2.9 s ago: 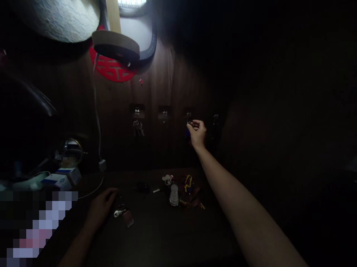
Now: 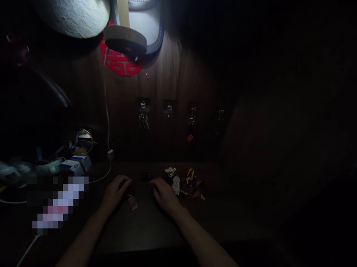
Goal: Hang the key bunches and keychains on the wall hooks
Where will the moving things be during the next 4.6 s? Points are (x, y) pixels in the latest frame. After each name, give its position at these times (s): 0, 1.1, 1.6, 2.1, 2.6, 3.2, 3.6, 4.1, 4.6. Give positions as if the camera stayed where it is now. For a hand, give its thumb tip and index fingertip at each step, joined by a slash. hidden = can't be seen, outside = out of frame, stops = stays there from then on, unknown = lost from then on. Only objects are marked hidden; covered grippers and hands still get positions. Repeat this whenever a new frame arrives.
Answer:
keys with brown rectangular tag: (131, 199) (147, 189) (157, 185) (168, 181) (186, 166) (193, 137) (191, 139) (189, 137) (189, 137)
left hand: (131, 181)/(131, 183) (145, 184)/(147, 183) (152, 199)/(155, 191) (150, 195)/(153, 183) (150, 193)/(152, 188) (151, 190)/(152, 189) stops
right hand: (156, 190)/(148, 184) (147, 190)/(147, 188) (159, 176)/(162, 176) (170, 170)/(169, 166) (186, 153)/(185, 151) (193, 120)/(192, 124) (190, 123)/(190, 128) (185, 137)/(187, 136) (182, 161)/(182, 156)

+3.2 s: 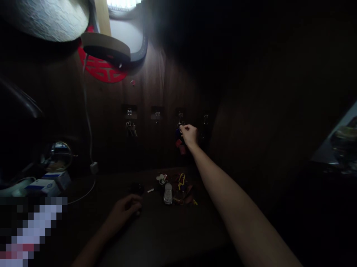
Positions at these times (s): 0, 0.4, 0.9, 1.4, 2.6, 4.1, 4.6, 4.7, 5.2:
black key fob bunch: (137, 188) (137, 188) (137, 188) (137, 188) (137, 188) (127, 196) (130, 198) (129, 198) (131, 202)
left hand: (141, 204)/(142, 201) (140, 202)/(141, 200) (139, 202)/(140, 200) (139, 202)/(140, 200) (121, 195)/(122, 190) (120, 195)/(119, 190) (124, 198)/(124, 191) (124, 198)/(125, 188) (128, 203)/(130, 200)
right hand: (180, 126)/(180, 130) (178, 128)/(178, 134) (174, 143)/(176, 141) (173, 167)/(172, 162) (170, 191)/(165, 186) (154, 196)/(146, 192) (139, 195)/(136, 197) stops

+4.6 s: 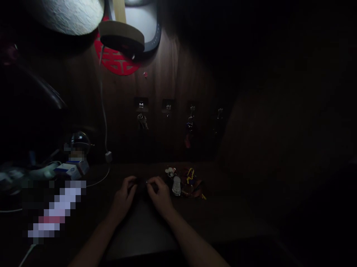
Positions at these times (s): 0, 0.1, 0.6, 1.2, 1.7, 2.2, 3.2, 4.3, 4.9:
black key fob bunch: (141, 186) (140, 186) (143, 190) (142, 187) (175, 167) (168, 126) stops
left hand: (135, 186)/(136, 180) (136, 186)/(136, 178) (140, 191)/(141, 188) (132, 184)/(137, 184) (135, 183)/(138, 189) (135, 182)/(138, 189) (136, 182)/(138, 189) (136, 183)/(139, 189) (139, 186)/(142, 186)
right hand: (149, 185)/(146, 186) (147, 187)/(145, 189) (148, 186)/(145, 187) (148, 186)/(146, 187) (178, 160)/(178, 159) (170, 118)/(171, 116) (166, 141)/(169, 135) (168, 184)/(167, 174) (162, 184)/(157, 179)

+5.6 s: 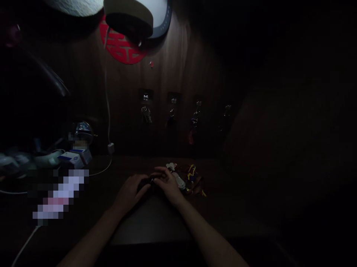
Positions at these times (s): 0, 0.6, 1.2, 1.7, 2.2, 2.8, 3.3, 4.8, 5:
black-headed key with blue tag: (150, 181) (148, 182) (145, 184) (141, 190) (148, 184) (150, 186) (147, 189) (172, 128) (172, 124)
left hand: (148, 186)/(149, 179) (144, 180)/(146, 181) (142, 177)/(144, 181) (144, 178)/(146, 183) (143, 180)/(147, 177) (145, 184)/(150, 180) (144, 183)/(149, 180) (136, 171)/(137, 173) (136, 170)/(138, 174)
right hand: (154, 180)/(156, 170) (154, 180)/(151, 176) (152, 186)/(148, 180) (147, 190)/(143, 187) (152, 182)/(150, 179) (150, 179)/(150, 181) (147, 185)/(147, 189) (175, 122)/(176, 123) (174, 115)/(175, 116)

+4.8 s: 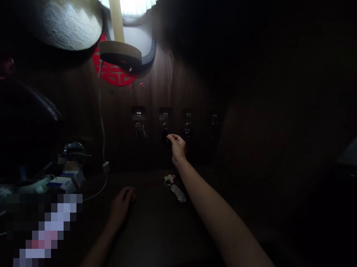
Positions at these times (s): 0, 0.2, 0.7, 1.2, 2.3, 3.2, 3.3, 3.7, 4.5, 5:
black-headed key with blue tag: (167, 141) (166, 137) (163, 137) (163, 134) stops
silver fob keychain with white charm: (176, 190) (176, 190) (176, 190) (176, 190) (176, 190) (162, 196) (159, 201) (154, 204) (136, 202) (140, 201)
left hand: (134, 189)/(135, 192) (134, 188)/(136, 192) (134, 188)/(136, 193) (134, 190)/(136, 193) (138, 193)/(139, 196) (145, 203)/(149, 195) (146, 207)/(152, 196) (146, 206)/(152, 204) (133, 196)/(136, 194) (133, 194)/(139, 188)
right hand: (169, 135)/(170, 136) (167, 129)/(168, 129) (165, 130)/(167, 132) (171, 151)/(169, 149) (204, 177)/(201, 175) (163, 209)/(158, 193) (161, 215)/(154, 198) (160, 213)/(153, 198) (139, 202)/(136, 196) (143, 195)/(142, 198)

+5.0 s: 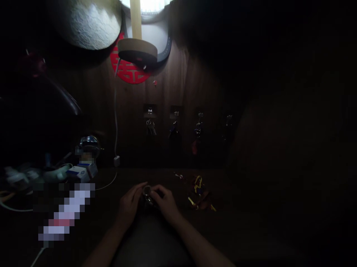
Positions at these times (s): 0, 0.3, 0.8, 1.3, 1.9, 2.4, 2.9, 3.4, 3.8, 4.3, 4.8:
silver fob keychain with white charm: (147, 197) (151, 197) (152, 198) (151, 201) (151, 202) (150, 199) (163, 185) (179, 148) (174, 136) stops
left hand: (141, 189)/(147, 185) (144, 190)/(148, 186) (146, 192)/(148, 193) (147, 195)/(149, 193) (147, 195)/(149, 194) (144, 193)/(146, 191) (131, 183)/(133, 182) (137, 186)/(138, 187) stops
right hand: (150, 192)/(149, 194) (153, 189)/(152, 193) (155, 189)/(154, 191) (153, 193)/(152, 195) (153, 193)/(151, 194) (153, 194)/(150, 194) (171, 175)/(169, 176) (185, 134)/(183, 138) (178, 120)/(178, 124) (176, 129)/(177, 129) (178, 157)/(177, 148)

